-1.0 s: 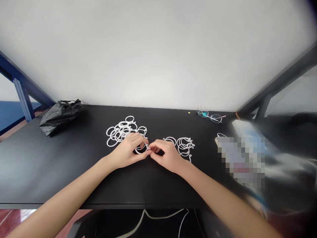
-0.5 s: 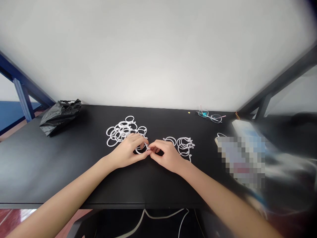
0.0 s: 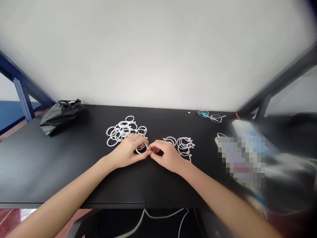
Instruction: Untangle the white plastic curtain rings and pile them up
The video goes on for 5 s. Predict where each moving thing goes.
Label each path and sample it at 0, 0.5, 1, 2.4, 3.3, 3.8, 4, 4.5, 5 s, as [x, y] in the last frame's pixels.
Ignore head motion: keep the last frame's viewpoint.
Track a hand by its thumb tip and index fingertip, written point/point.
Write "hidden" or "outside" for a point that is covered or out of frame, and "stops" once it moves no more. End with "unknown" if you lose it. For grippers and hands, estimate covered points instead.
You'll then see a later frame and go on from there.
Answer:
right hand: [151, 151]/[149, 153] [151, 151]/[148, 153] [150, 151]/[148, 153] [166, 140]/[159, 142] [160, 144]/[154, 145] [162, 146]/[154, 146] [163, 146]/[153, 146] [161, 145]/[153, 147] [159, 145]/[152, 147]

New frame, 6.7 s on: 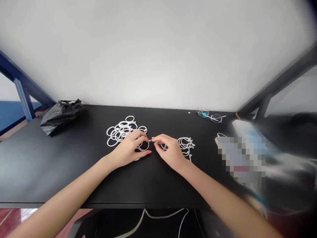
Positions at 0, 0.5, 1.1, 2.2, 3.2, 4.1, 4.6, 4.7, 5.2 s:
white plastic curtain ring: [161, 145] [154, 150] [158, 143] [167, 132] [152, 145] [145, 141] [143, 140] [142, 139] hidden
white plastic curtain ring: hidden hidden [156, 145] [157, 148] [161, 155] stops
left hand: [149, 151]/[149, 144] [153, 155]/[152, 142] [151, 152]/[153, 146] [153, 156]/[155, 157] [154, 151]/[155, 142] [148, 147]/[149, 135] [147, 144]/[149, 135] [145, 141]/[147, 133] [143, 138]/[143, 130]
right hand: [157, 143]/[151, 143] [151, 147]/[153, 143] [156, 138]/[160, 136] [165, 133]/[167, 128] [154, 144]/[153, 144] [153, 144]/[151, 144] [152, 143]/[152, 139] [152, 145]/[153, 142] [154, 147]/[155, 148]

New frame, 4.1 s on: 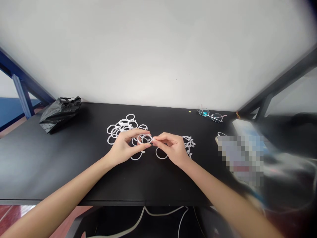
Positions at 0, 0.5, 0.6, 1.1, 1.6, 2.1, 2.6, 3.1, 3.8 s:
white plastic curtain ring: [161, 153] [161, 153] [161, 153] [161, 151] [156, 142] [156, 143] [152, 145] [150, 139] [146, 138]
left hand: [149, 145]/[150, 133] [148, 143]/[150, 133] [146, 140]/[148, 132] [143, 136]/[144, 128] [144, 136]/[144, 128] [149, 143]/[151, 135] [152, 153]/[148, 147] [149, 144]/[145, 142] [149, 142]/[150, 134]
right hand: [154, 142]/[152, 142] [153, 142]/[152, 138] [153, 143]/[154, 140] [155, 146]/[155, 147] [158, 142]/[154, 142] [161, 139]/[159, 142] [157, 139]/[155, 143] [156, 139]/[154, 137] [156, 139]/[150, 136]

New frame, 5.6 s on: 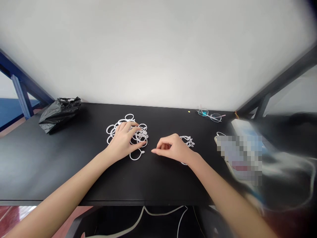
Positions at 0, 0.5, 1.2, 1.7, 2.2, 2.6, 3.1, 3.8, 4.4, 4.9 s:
white plastic curtain ring: hidden hidden hidden hidden [173, 132] [174, 132] [173, 130] [173, 127] stops
white plastic curtain ring: hidden hidden hidden hidden hidden hidden [176, 136] [172, 135] [171, 133] [167, 130]
left hand: [144, 140]/[141, 131] [143, 139]/[140, 130] [142, 136]/[141, 127] [141, 135]/[142, 127] [141, 134]/[141, 127] [141, 134]/[141, 127] [141, 134]/[143, 128] [166, 143]/[164, 127] [175, 135]/[165, 128] [174, 133]/[168, 133]
right hand: [152, 151]/[160, 153] [152, 160]/[162, 159] [163, 135]/[168, 141] [172, 124]/[182, 137] [169, 127]/[173, 133] [172, 132]/[171, 132] [176, 124]/[173, 126] [175, 119]/[174, 121] [175, 119]/[174, 118] [177, 120]/[176, 121]

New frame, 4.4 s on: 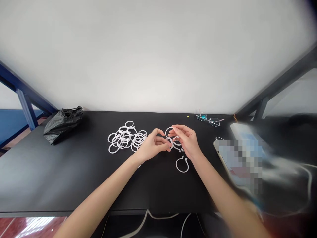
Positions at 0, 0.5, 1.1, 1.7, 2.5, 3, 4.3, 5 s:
white plastic curtain ring: [171, 133] [173, 134] [183, 135] [172, 140] [160, 142] [159, 147] hidden hidden
white plastic curtain ring: [170, 142] [165, 140] [169, 147] [171, 156] [171, 156] [171, 156] [171, 156] [164, 157]
left hand: [174, 144]/[164, 136] [173, 143]/[167, 142] [173, 151]/[163, 162] [177, 155]/[169, 140] [164, 142]/[166, 140] [160, 140]/[159, 152] [160, 140]/[156, 147] [165, 144]/[162, 151]
right hand: [173, 128]/[172, 127] [176, 129]/[174, 129] [184, 130]/[185, 131] [177, 133]/[176, 138] [169, 144]/[165, 141] [165, 150]/[161, 146] [171, 149]/[176, 155] [172, 151]/[170, 152]

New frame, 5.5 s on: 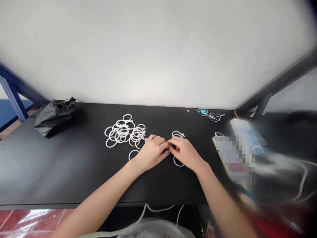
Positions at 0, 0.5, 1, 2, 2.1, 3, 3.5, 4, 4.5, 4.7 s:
white plastic curtain ring: [165, 150] [167, 142] [159, 142] [161, 150] [160, 151] [153, 139] hidden hidden hidden hidden
white plastic curtain ring: [177, 136] [177, 136] [177, 136] [177, 136] [177, 136] [177, 136] [175, 131] [161, 139] [158, 138] [156, 145]
left hand: [168, 148]/[167, 151] [167, 141]/[166, 133] [170, 138]/[170, 149] [161, 150]/[158, 154] [161, 151]/[158, 155] [159, 140]/[155, 141] [162, 138]/[158, 137] [166, 136]/[165, 143] [160, 135]/[161, 135] [163, 139]/[163, 146]
right hand: [171, 145]/[167, 150] [171, 139]/[170, 142] [172, 141]/[169, 147] [165, 147]/[168, 157] [164, 148]/[168, 158] [176, 135]/[176, 134] [174, 135]/[174, 137] [166, 144]/[160, 144] [166, 141]/[165, 143] [164, 144]/[163, 147]

